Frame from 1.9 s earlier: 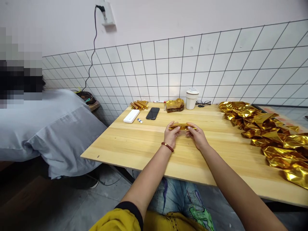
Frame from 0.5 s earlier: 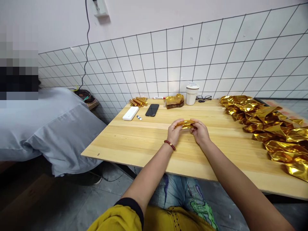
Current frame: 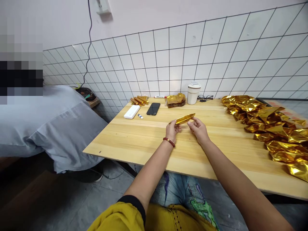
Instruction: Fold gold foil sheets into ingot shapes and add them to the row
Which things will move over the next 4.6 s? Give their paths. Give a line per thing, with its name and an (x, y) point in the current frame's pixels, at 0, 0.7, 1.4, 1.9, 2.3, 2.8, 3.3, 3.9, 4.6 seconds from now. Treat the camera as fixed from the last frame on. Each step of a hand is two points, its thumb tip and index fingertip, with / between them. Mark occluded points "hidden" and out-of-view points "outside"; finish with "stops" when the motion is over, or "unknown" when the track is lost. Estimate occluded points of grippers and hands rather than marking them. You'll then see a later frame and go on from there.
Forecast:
gold foil ingot: (185, 119) (185, 123) (184, 120) (185, 122) (187, 122) (188, 122) (192, 122) (187, 135) (184, 123)
left hand: (177, 119)/(178, 121) (181, 118)/(180, 122) (179, 117)/(179, 118) (181, 123)/(180, 115) (183, 122)/(183, 116) (183, 120)/(182, 116) (189, 124)/(188, 119) (188, 124)/(185, 120) (180, 119)/(179, 117)
right hand: (188, 122)/(189, 119) (192, 119)/(193, 126) (189, 122)/(191, 124) (189, 121)/(188, 119) (192, 120)/(190, 117) (191, 120)/(191, 116) (194, 119)/(196, 115) (186, 124)/(185, 124) (188, 121)/(188, 118)

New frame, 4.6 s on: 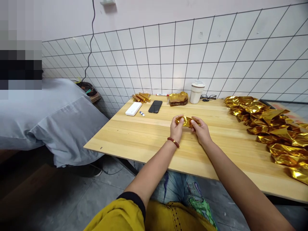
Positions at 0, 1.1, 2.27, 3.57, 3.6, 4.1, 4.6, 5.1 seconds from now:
gold foil ingot: (187, 122) (192, 122) (190, 122) (233, 99) (233, 99) (231, 101) stops
gold foil sheet with tan back: (179, 97) (179, 97) (179, 97) (179, 97) (179, 97) (179, 97) (177, 96) (177, 106)
left hand: (183, 118)/(182, 116) (186, 118)/(186, 116) (183, 118)/(184, 116) (234, 99)/(230, 91) (232, 100)/(231, 92) (176, 101)/(177, 99) (180, 100)/(178, 101) (168, 96)/(167, 100)
right hand: (191, 120)/(191, 117) (198, 118)/(194, 119) (201, 117)/(196, 116) (211, 113)/(202, 116) (210, 113)/(201, 116) (205, 114)/(198, 118) (202, 115)/(196, 119) (205, 114)/(196, 117)

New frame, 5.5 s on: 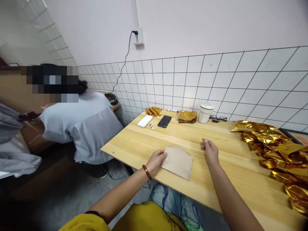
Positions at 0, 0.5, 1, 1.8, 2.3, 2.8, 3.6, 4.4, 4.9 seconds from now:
gold foil sheet with tan back: (178, 162) (181, 168) (182, 170) (183, 169) (183, 170) (191, 173) (186, 172) (188, 184) (191, 174)
left hand: (168, 153)/(167, 153) (181, 184)/(179, 167) (179, 191)/(181, 170) (171, 182)/(176, 184) unknown
right hand: (206, 139)/(203, 139) (180, 196)/(179, 172) (191, 194)/(183, 173) (195, 196)/(183, 172) (195, 196)/(183, 170) (194, 197)/(188, 170) (190, 209)/(183, 181) (209, 207)/(199, 189) (197, 179)/(206, 165)

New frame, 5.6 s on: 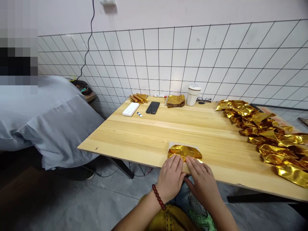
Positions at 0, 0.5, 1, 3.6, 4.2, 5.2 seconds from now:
gold foil sheet with tan back: (185, 155) (186, 155) (180, 148) (187, 130) (180, 128) (184, 123)
left hand: (185, 173)/(184, 159) (189, 166)/(185, 159) (182, 153)/(185, 146) (188, 134)/(186, 132) (176, 129)/(175, 126) (176, 123)/(176, 114)
right hand: (188, 173)/(186, 159) (190, 176)/(189, 165) (189, 157)/(184, 152) (189, 112)/(186, 109) (191, 137)/(186, 124) (189, 129)/(185, 125)

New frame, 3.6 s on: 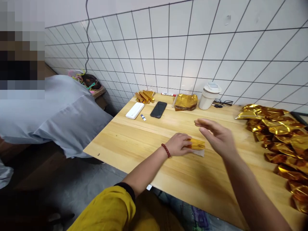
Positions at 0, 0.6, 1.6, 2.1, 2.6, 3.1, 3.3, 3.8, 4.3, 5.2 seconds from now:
gold foil sheet with tan back: (194, 146) (186, 143) (192, 136) (194, 138) (193, 147) (191, 146) (193, 149) (192, 150) (196, 146) (193, 147)
left hand: (194, 154)/(193, 147) (181, 142)/(181, 138) (181, 137)/(184, 127) (190, 154)/(190, 146) (185, 145)/(187, 137) (181, 146)/(184, 146) (176, 148)/(183, 150) (183, 151)/(182, 138) (190, 148)/(186, 136) (187, 147)/(182, 138)
right hand: (198, 130)/(196, 124) (198, 157)/(194, 139) (197, 145)/(193, 140) (193, 145)/(191, 143) (200, 152)/(203, 141) (203, 155)/(200, 152) (204, 157)/(201, 155) (198, 155)/(208, 135) (203, 152)/(204, 140) (203, 150)/(206, 137)

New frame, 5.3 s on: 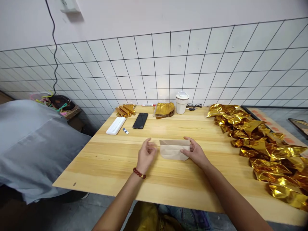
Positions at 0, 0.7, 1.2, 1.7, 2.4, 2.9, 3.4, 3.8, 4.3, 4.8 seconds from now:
gold foil sheet with tan back: (174, 150) (173, 151) (171, 159) (173, 166) (177, 174) (178, 172) (174, 167) (172, 173) (170, 186) (169, 182)
left hand: (159, 148)/(155, 141) (183, 174)/(176, 153) unknown
right hand: (181, 150)/(183, 138) (175, 168)/(174, 152) (181, 182)/(182, 163) (165, 202)/(172, 180) (189, 187)/(188, 173) (192, 184)/(187, 181) (177, 201)/(172, 185) (177, 203)/(172, 192) (178, 195)/(178, 177) (186, 184)/(187, 182)

